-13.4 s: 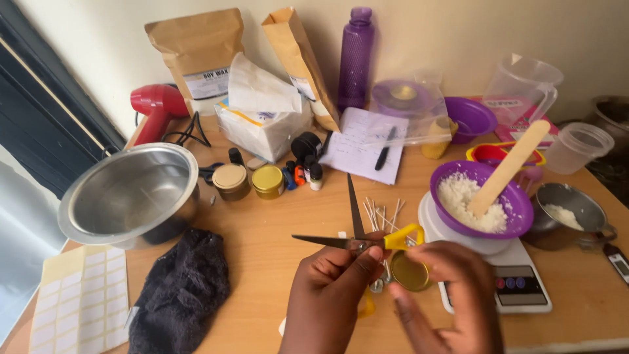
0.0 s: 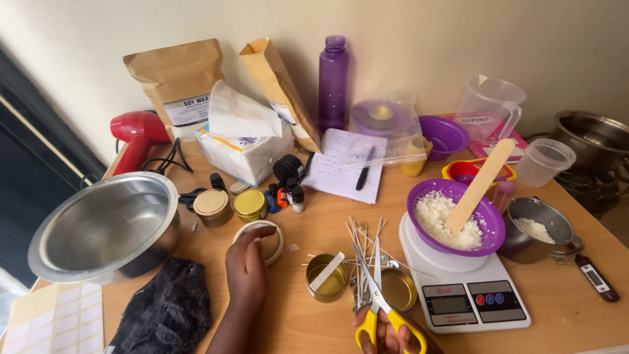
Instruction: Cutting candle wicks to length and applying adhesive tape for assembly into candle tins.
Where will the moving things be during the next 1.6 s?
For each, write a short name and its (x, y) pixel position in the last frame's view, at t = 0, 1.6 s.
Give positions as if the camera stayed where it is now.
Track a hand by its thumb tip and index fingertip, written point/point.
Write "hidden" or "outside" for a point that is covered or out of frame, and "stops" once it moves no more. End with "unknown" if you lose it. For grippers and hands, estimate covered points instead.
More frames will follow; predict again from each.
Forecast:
yellow-handled scissors: (378, 298) (369, 320)
left hand: (255, 244)/(276, 233) (344, 304)/(313, 245)

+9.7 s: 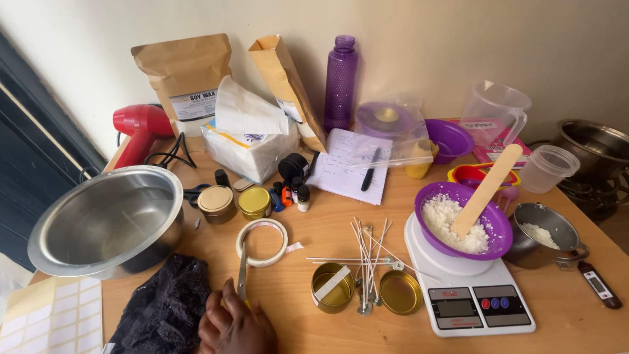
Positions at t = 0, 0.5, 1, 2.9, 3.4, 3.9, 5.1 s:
open gold tin with tape strip: (332, 286) (337, 285) (337, 287) (334, 287) (334, 287) (334, 287) (342, 300)
black pen: (371, 170) (371, 170) (370, 162) (172, 287) (281, 305) (383, 321) (415, 317)
left hand: (270, 301)/(238, 280) (360, 313)/(315, 259) (351, 307)/(316, 267) (194, 309)/(209, 293) unknown
right hand: (257, 297)/(229, 281) (385, 296)/(372, 296) (352, 181)/(367, 188) unknown

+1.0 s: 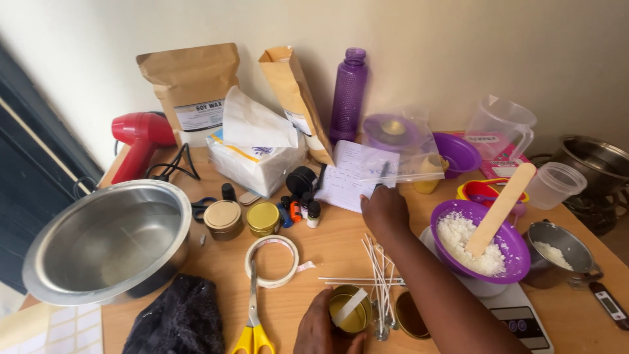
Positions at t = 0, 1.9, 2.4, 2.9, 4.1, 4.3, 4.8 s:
open gold tin with tape strip: (350, 309) (348, 309) (348, 309) (348, 309) (359, 325) stops
black pen: (381, 177) (188, 321) (304, 338) outside (442, 348) (438, 345) (443, 342)
left hand: (366, 330)/(329, 288) (208, 342)/(223, 323) unknown

